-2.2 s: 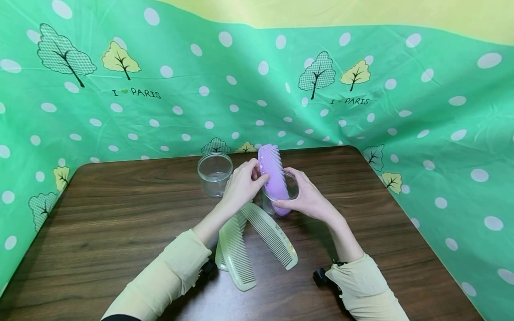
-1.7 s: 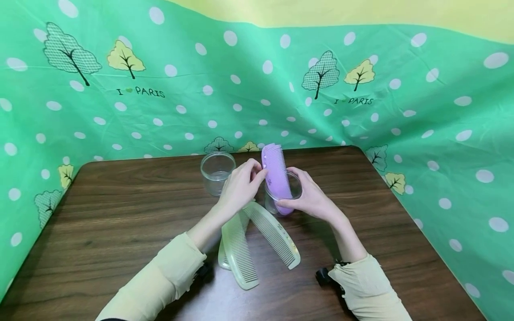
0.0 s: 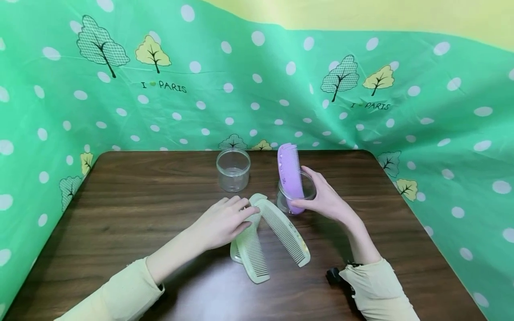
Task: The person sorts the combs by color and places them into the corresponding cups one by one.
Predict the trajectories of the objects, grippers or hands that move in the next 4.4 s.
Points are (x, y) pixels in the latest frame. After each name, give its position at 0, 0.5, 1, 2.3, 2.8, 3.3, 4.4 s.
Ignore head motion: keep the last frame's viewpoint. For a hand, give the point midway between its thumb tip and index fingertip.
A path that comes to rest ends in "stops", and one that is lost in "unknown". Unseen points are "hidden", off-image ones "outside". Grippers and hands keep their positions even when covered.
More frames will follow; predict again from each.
pale green comb: (250, 245) (250, 245) (250, 245) (251, 245) (251, 244) (248, 242) (240, 229)
left hand: (262, 219) (257, 229) (253, 236) (257, 252) (258, 251) (252, 248) (234, 225)
right hand: (305, 184) (306, 169) (291, 153) (248, 153) (244, 156) (240, 159) (240, 161)

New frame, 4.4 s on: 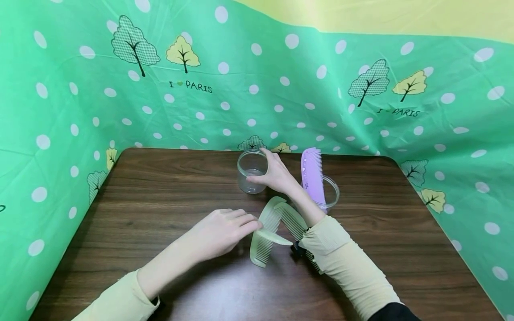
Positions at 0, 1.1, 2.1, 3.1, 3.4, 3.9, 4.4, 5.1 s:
pale green comb: (262, 232) (244, 168) (249, 148) (260, 153) (265, 155) (264, 161) (265, 165) (265, 173)
clear plastic cup: (254, 171) (258, 178) (259, 184) (268, 187) stops
left hand: (258, 228) (246, 173) (251, 151) (263, 157) (268, 157) (268, 160) (265, 162) (267, 165)
right hand: (262, 163) (263, 170) (265, 179) (276, 180) stops

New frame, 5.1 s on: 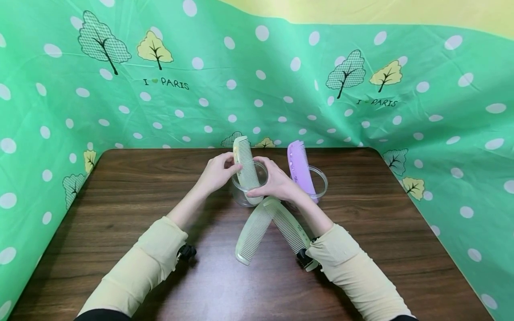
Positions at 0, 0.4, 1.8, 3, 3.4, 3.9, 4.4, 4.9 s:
pale green comb: (253, 231) (253, 231) (253, 231) (253, 231) (252, 231) (243, 236) (227, 232) (219, 223)
left hand: (248, 161) (240, 161) (259, 213) (264, 227) (264, 227) (256, 231) (235, 231) (224, 223)

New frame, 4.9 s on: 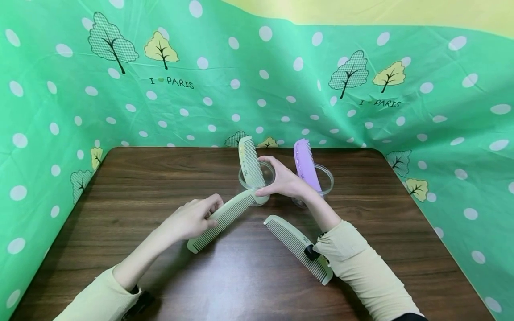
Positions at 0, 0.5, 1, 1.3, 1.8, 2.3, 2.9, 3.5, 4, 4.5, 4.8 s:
pale green comb: (221, 219) (224, 191) (235, 142) (244, 141) (254, 147) (260, 156) (264, 166) stops
left hand: (225, 219) (226, 192) (236, 151) (246, 147) (256, 152) (262, 161) (265, 169) (263, 173) (261, 169) (277, 185) (292, 210)

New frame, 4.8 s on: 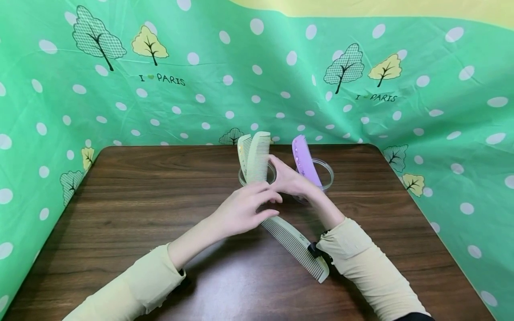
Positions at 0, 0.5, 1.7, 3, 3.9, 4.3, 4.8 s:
pale green comb: (296, 245) (296, 245) (296, 248) (288, 245) (283, 244) (279, 234) (272, 207)
left hand: (287, 209) (298, 232) (302, 248) (295, 243) (287, 241) (283, 233) (274, 207)

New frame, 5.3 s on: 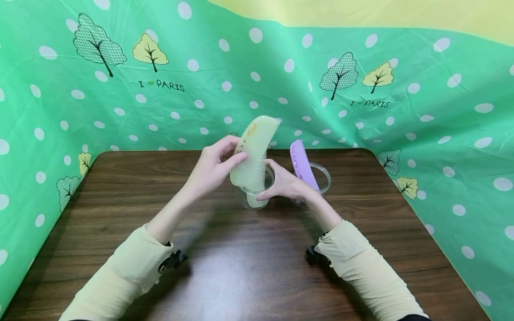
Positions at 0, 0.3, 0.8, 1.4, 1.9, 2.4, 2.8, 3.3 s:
pale green comb: (253, 152) (251, 144) (255, 149) (257, 158) (256, 165) (256, 170) stops
left hand: (255, 153) (254, 145) (260, 149) (261, 157) (259, 165) (259, 171) (253, 172) (251, 174)

